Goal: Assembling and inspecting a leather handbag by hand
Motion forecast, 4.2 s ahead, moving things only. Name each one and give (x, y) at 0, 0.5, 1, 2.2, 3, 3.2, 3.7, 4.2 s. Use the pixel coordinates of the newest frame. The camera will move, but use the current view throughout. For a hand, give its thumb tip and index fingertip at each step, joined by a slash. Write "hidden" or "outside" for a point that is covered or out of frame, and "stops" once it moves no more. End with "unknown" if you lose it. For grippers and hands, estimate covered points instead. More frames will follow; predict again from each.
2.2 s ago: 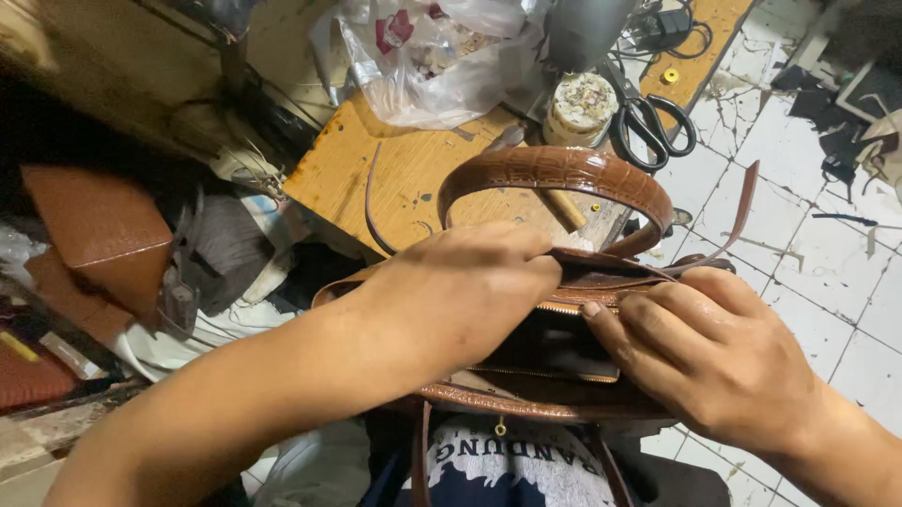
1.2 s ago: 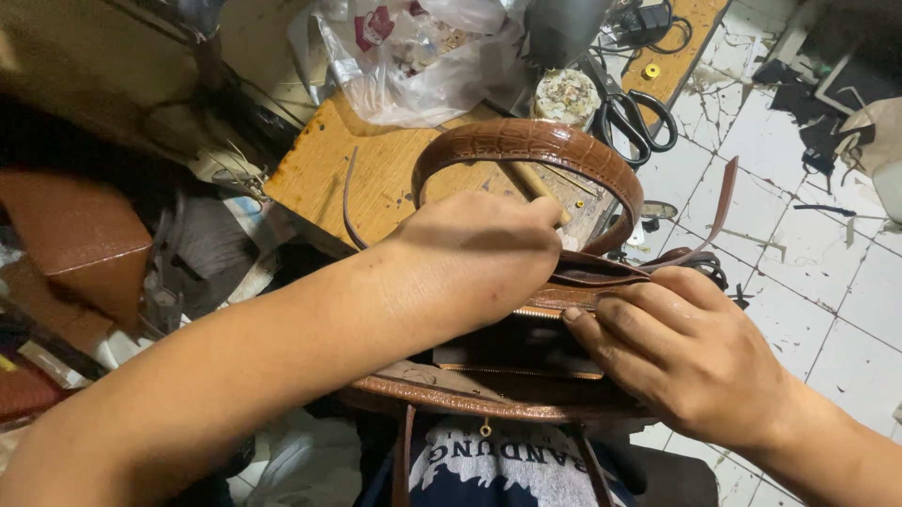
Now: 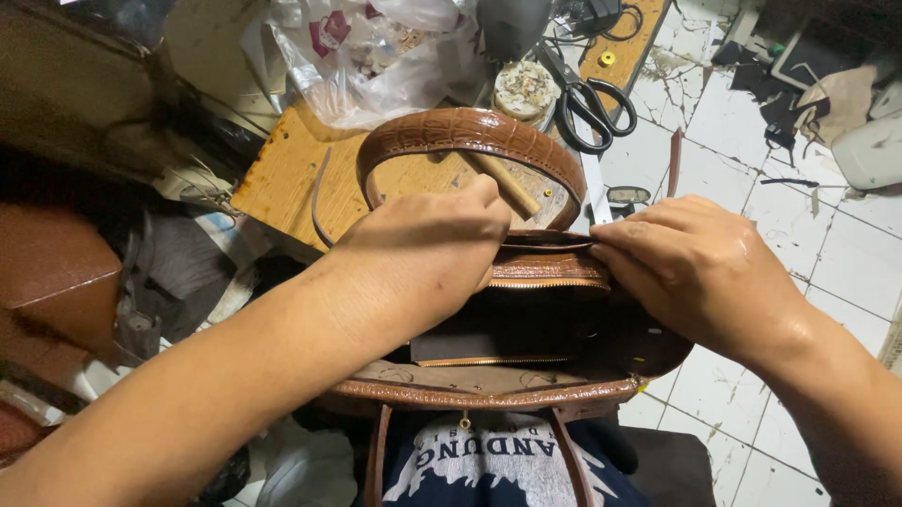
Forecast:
left hand: (473, 232)/(487, 244) (467, 238)/(476, 247) (484, 238)/(475, 242) (485, 251)/(483, 222) (482, 241)/(483, 224) (475, 230)/(472, 227) (470, 231)/(483, 218) (471, 226)/(477, 219)
right hand: (595, 252)/(594, 234) (591, 244)/(598, 222) (535, 245)/(529, 227) (532, 254)/(534, 237) (535, 213)/(503, 220) (530, 229)/(516, 229) (541, 232)/(502, 236) (520, 227)/(512, 222)

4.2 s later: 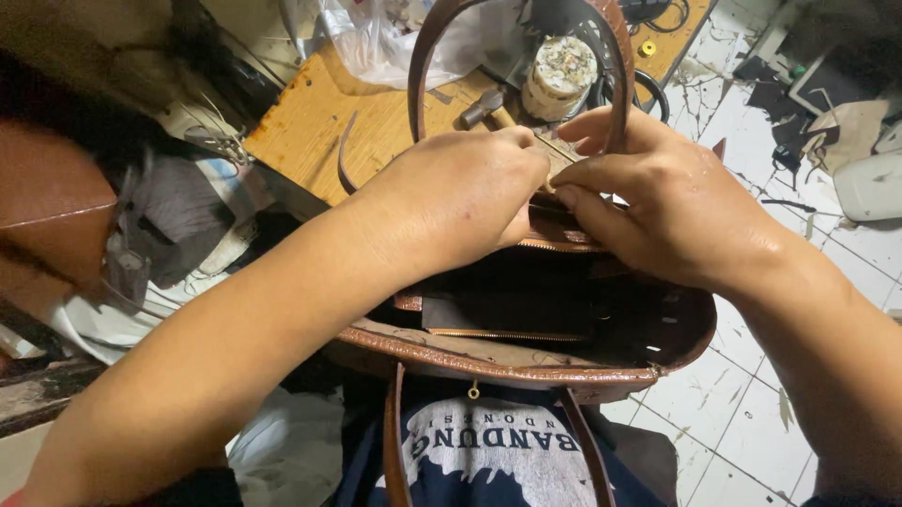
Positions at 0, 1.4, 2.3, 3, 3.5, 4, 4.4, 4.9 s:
brown crocodile-pattern leather handbag: (500, 279) (493, 278) (503, 280) (496, 290) (482, 288) (508, 277) (522, 275) (535, 280)
left hand: (510, 192)/(515, 186) (520, 186)/(542, 184) (427, 232)/(452, 225) (431, 238)/(451, 236) (423, 257)/(423, 229) (387, 235)/(398, 221) (388, 229)/(405, 215) (486, 253)/(498, 212)
right hand: (567, 197)/(557, 191) (550, 211)/(545, 209) (611, 213)/(567, 206) (579, 268)/(534, 224) (549, 249)/(523, 208) (718, 257)/(719, 215) (724, 273)/(697, 239) (716, 284)/(692, 255)

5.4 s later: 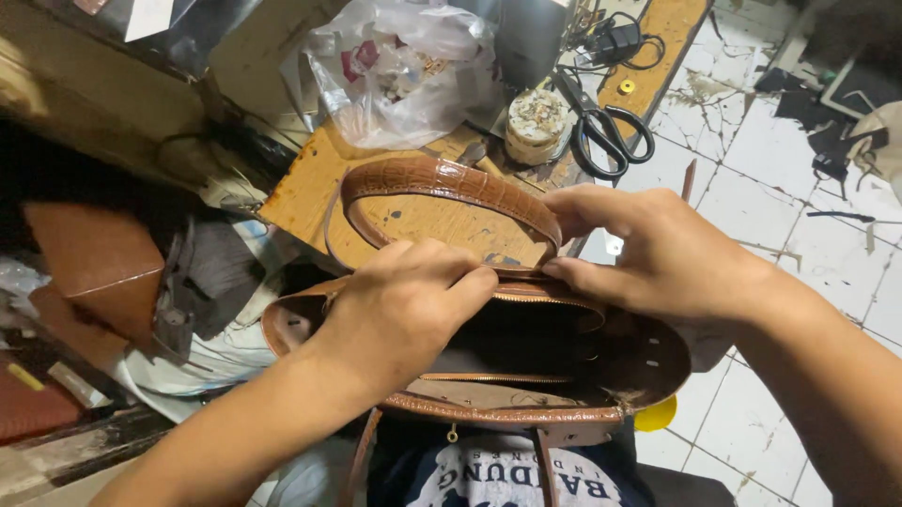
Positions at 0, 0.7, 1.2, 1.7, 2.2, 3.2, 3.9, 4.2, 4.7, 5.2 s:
brown crocodile-pattern leather handbag: (474, 330) (463, 329) (466, 328) (432, 330) (436, 329) (449, 333) (456, 333) (461, 330) stops
left hand: (466, 291)/(478, 285) (473, 304)/(468, 301) (465, 287)/(482, 275) (333, 281)/(328, 287) (386, 314)/(374, 261) (454, 283)/(457, 292) (457, 262)/(466, 276) (437, 262)/(451, 282) (432, 270)/(445, 286) (455, 267)/(464, 268)
right hand: (552, 273)/(533, 219) (527, 253)/(513, 246) (627, 274)/(618, 245) (511, 311)/(479, 278) (494, 302)/(472, 281) (490, 308)/(486, 297) (503, 327)/(506, 305) (588, 325)/(574, 295) (580, 433)/(583, 408) (536, 281)/(510, 260)

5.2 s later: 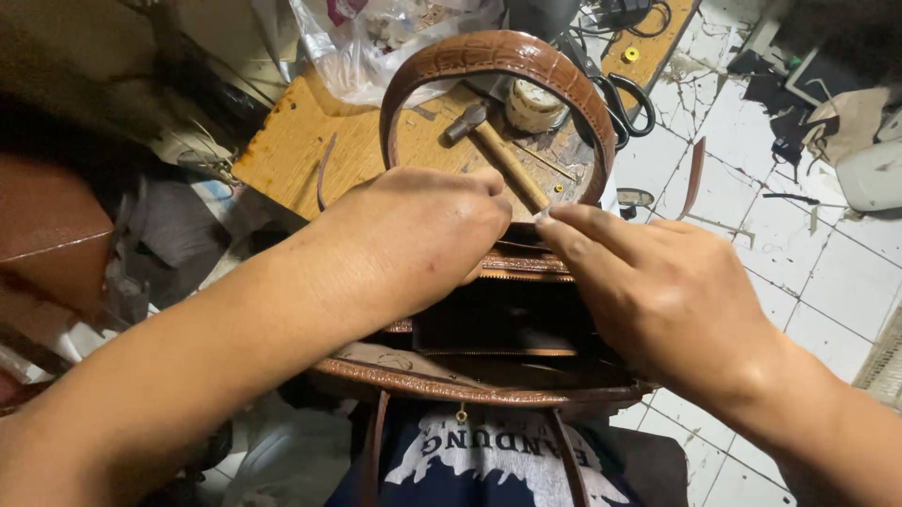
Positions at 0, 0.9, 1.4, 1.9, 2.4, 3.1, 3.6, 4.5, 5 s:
brown crocodile-pattern leather handbag: (488, 306) (475, 303) (475, 301) (475, 300) (474, 302) (488, 301) (489, 302) (489, 300) (468, 306)
left hand: (474, 238)/(481, 240) (488, 247)/(486, 233) (466, 225)/(476, 238) (492, 226)/(488, 231) (411, 250)/(423, 226) (370, 241)/(390, 221) (371, 244)/(386, 222) (373, 247)/(385, 225) (335, 262)/(373, 212)
right hand: (574, 255)/(545, 232) (535, 246)/(510, 223) (516, 237)/(526, 229) (515, 232)/(547, 246) (523, 227)/(551, 247) (693, 224)/(676, 192) (715, 257)/(700, 228) (688, 278)/(679, 248) (526, 318)/(504, 260)

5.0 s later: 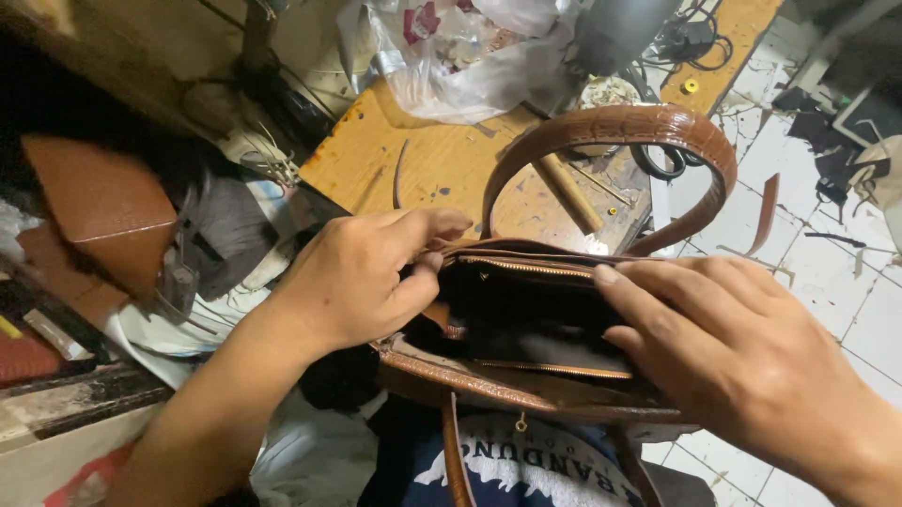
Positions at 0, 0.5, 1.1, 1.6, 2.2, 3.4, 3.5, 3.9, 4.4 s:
left hand: (419, 269)/(460, 225) (431, 288)/(459, 225) (482, 274)/(485, 252) (489, 276)/(510, 246) (477, 263)/(496, 240) (482, 261)/(477, 251) (465, 261)/(479, 254) (475, 257)/(471, 251) (475, 252)/(472, 248)
right hand: (612, 338)/(598, 280) (584, 339)/(559, 297) (587, 338)/(558, 300) (593, 282)/(575, 253) (581, 263)/(592, 260) (570, 275)/(565, 243) (579, 271)/(571, 252) (559, 256)/(576, 268) (531, 260)/(556, 269)

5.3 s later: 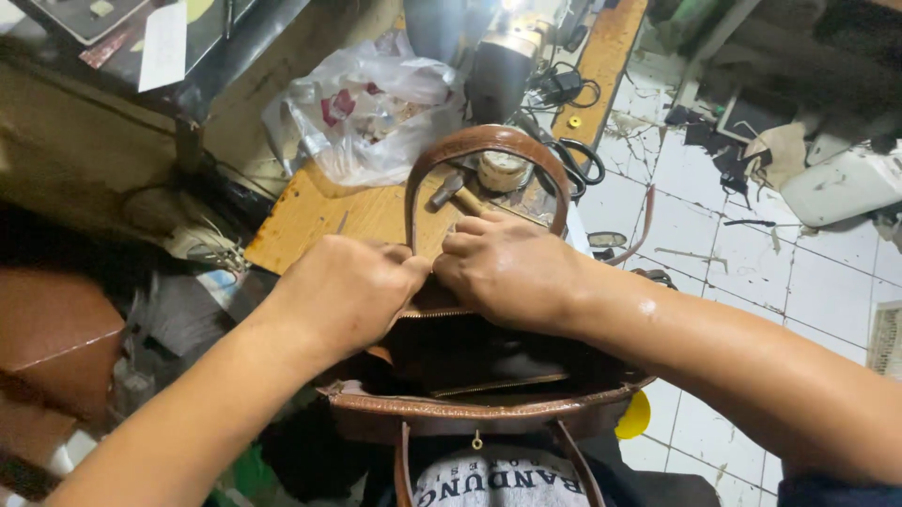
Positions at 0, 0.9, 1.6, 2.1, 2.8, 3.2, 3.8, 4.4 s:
brown crocodile-pattern leather handbag: (476, 346) (479, 361) (498, 338) (493, 332) stops
left hand: (417, 278)/(408, 285) (408, 286)/(400, 286) (488, 277)/(507, 273) (503, 293)/(526, 287) (490, 279)/(499, 282) (511, 293)/(494, 283) (491, 272)/(494, 285) (498, 263)/(494, 278)
right hand: (445, 279)/(462, 280) (508, 282)/(498, 273) (645, 298)/(627, 262) (627, 294)/(604, 266) (607, 289)/(595, 270) (608, 283)/(594, 264) (602, 281)/(594, 268) (593, 272)/(580, 262)

